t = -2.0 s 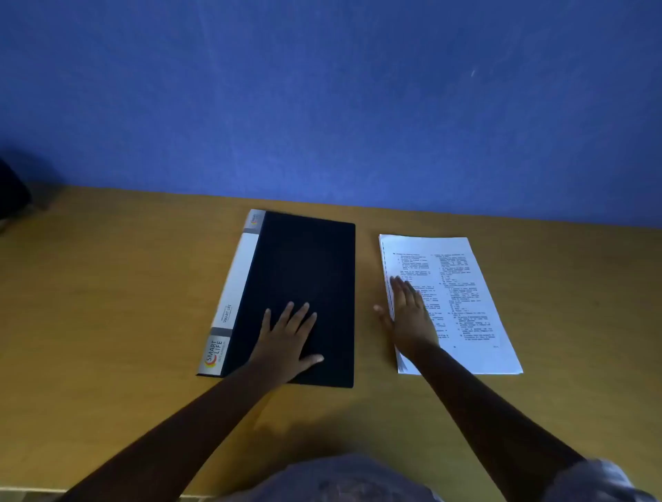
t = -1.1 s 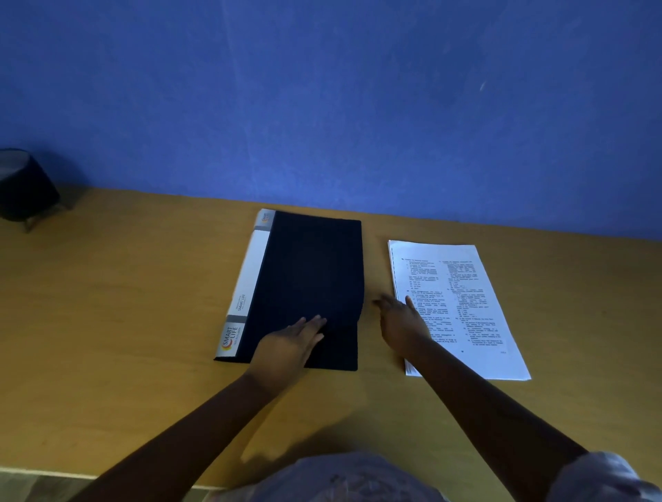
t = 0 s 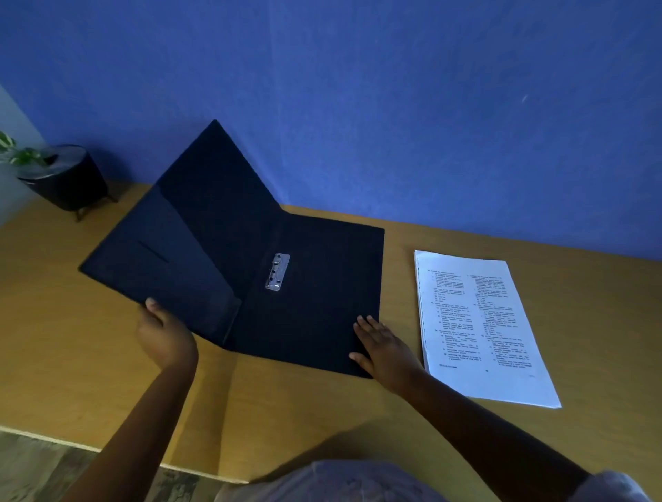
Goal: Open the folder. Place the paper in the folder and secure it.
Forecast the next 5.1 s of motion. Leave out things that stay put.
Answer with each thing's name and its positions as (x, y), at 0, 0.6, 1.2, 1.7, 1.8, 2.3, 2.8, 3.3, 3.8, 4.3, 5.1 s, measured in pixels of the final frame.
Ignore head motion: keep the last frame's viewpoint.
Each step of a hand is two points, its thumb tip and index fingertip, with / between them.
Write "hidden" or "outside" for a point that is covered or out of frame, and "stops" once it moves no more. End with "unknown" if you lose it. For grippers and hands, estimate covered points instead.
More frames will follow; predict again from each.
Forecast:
black folder with white spine label: (267, 277) (266, 284) (272, 297) stops
left hand: (149, 302)/(175, 307) (238, 307)/(217, 288) (264, 341)/(250, 318) (285, 327)/(276, 300) (284, 325)/(277, 301) (287, 317)/(274, 314) (280, 328)/(274, 292) (272, 275)/(279, 241) (274, 269)/(289, 241) (332, 285)/(339, 256) (433, 319)/(438, 324)
right hand: (351, 350)/(355, 318) (355, 354)/(359, 322) (363, 358)/(370, 338) (339, 343)/(346, 310) (340, 344)/(346, 310) (343, 344)/(348, 312) (342, 344)/(349, 313) (343, 343)/(349, 313) (344, 342)/(349, 312) (358, 326)/(358, 306) (511, 329)/(542, 326)

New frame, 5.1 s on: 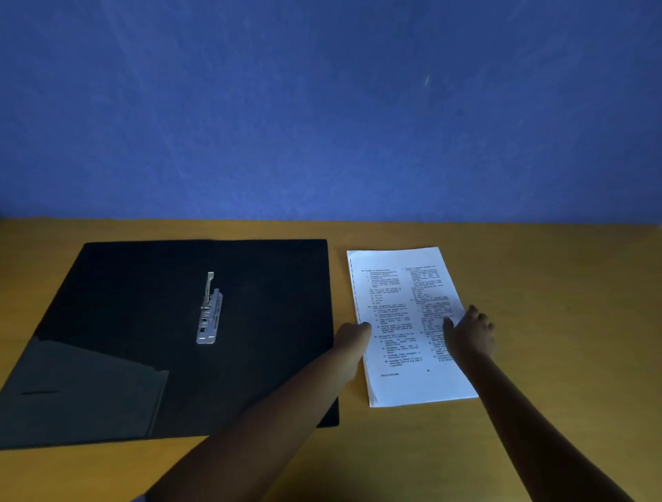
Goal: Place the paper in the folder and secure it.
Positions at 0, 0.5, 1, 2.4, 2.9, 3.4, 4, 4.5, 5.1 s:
stack of printed paper: (411, 322) (412, 325) (411, 324) (300, 254) (297, 313) (288, 311) (276, 317) stops
left hand: (366, 329)/(373, 332) (375, 330)/(381, 329) (374, 328)/(376, 319) (228, 292)/(234, 283) (170, 312)/(176, 291) (170, 318)/(179, 297) stops
right hand: (446, 321)/(475, 311) (444, 311)/(476, 315) (444, 317)/(471, 311) (348, 300)/(351, 287) (341, 335)/(337, 324) (330, 332)/(326, 323) (314, 329)/(333, 312) (314, 330)/(329, 315) (327, 309)/(328, 317)

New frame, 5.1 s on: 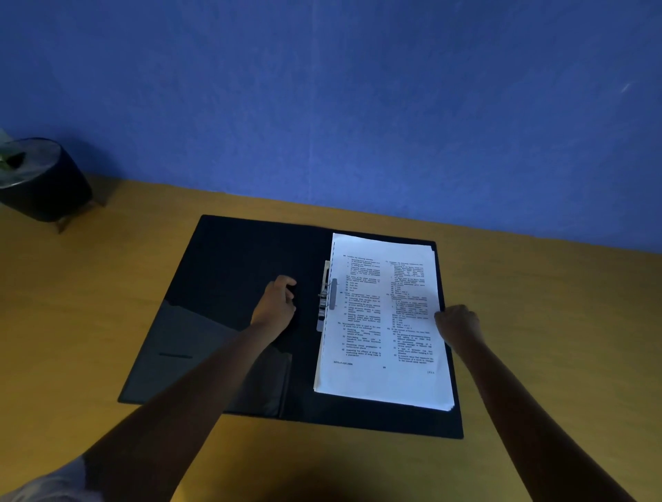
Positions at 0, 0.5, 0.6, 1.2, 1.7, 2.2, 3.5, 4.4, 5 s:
left hand: (285, 300)/(295, 284) (285, 303)/(294, 286) (285, 302)/(293, 286) (294, 319)/(297, 302) (312, 373)/(323, 366) (317, 379)/(309, 394) (303, 309)/(297, 293) (383, 429)/(384, 364) (355, 333)/(345, 302)
right hand: (440, 315)/(440, 324) (440, 283)/(440, 286) (439, 278)/(441, 281) (442, 298)/(444, 307) (441, 370)/(447, 356) (442, 377)/(448, 368) (441, 313)/(447, 319) (408, 257)/(394, 237) (417, 283)/(411, 255)

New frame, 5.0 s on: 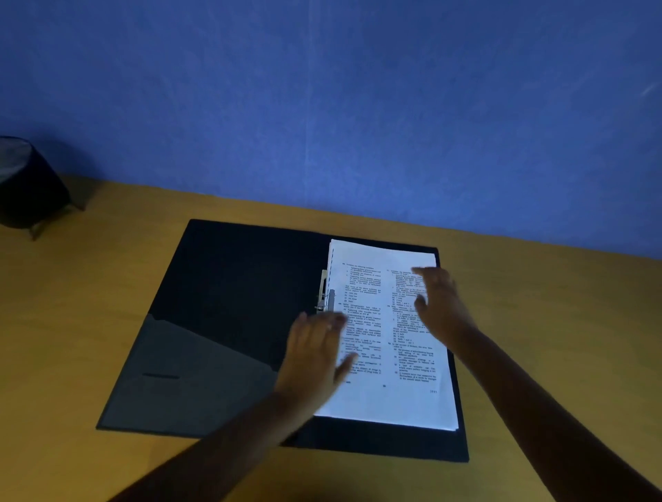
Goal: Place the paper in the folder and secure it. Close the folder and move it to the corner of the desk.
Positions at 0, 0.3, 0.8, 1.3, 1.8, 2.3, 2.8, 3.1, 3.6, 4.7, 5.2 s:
left hand: (356, 352)/(345, 317) (304, 275)/(290, 252) (313, 277)/(307, 264) (326, 274)/(333, 267) (323, 296)/(327, 303) (328, 301)/(327, 306) (331, 328)/(318, 298) (325, 334)/(306, 295) (326, 334)/(302, 290) (323, 332)/(303, 297) (209, 346)/(191, 326)
right hand: (421, 295)/(414, 264) (389, 351)/(378, 295) (359, 357)/(376, 298) (360, 360)/(375, 299) (359, 358)/(375, 299) (359, 358)/(376, 299) (359, 359)/(375, 300) (359, 358)/(375, 300) (359, 359)/(375, 300) (355, 357)/(374, 308) (408, 385)/(444, 358)

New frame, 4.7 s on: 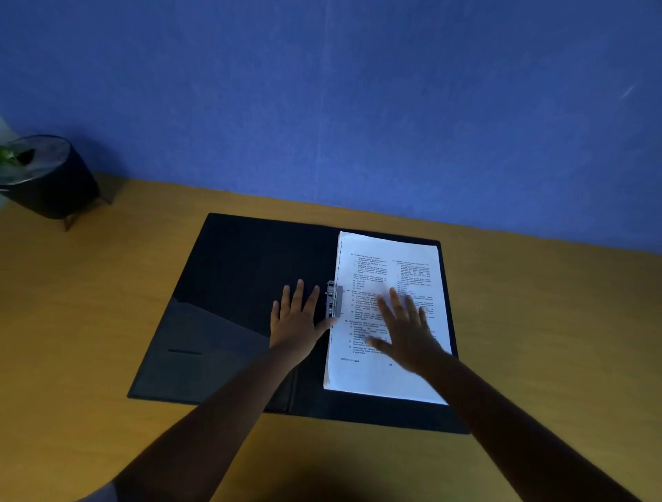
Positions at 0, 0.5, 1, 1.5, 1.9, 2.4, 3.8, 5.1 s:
black folder with white spine label: (318, 315) (318, 315) (310, 323) (316, 324) (357, 339) (401, 330) (363, 316) (198, 271)
left hand: (333, 315)/(313, 283) (228, 327)/(211, 308) (168, 300)/(146, 316) (164, 246)/(186, 254) (303, 285)/(316, 285) (333, 330)/(337, 338) (305, 345)/(294, 323) (147, 299)/(123, 282)
right hand: (363, 337)/(380, 294) (413, 363)/(446, 339) (432, 356)/(466, 356) (452, 356)/(451, 358) (466, 356)/(451, 357) (501, 345)/(476, 356) (428, 358)/(413, 354) (263, 307)/(269, 306)

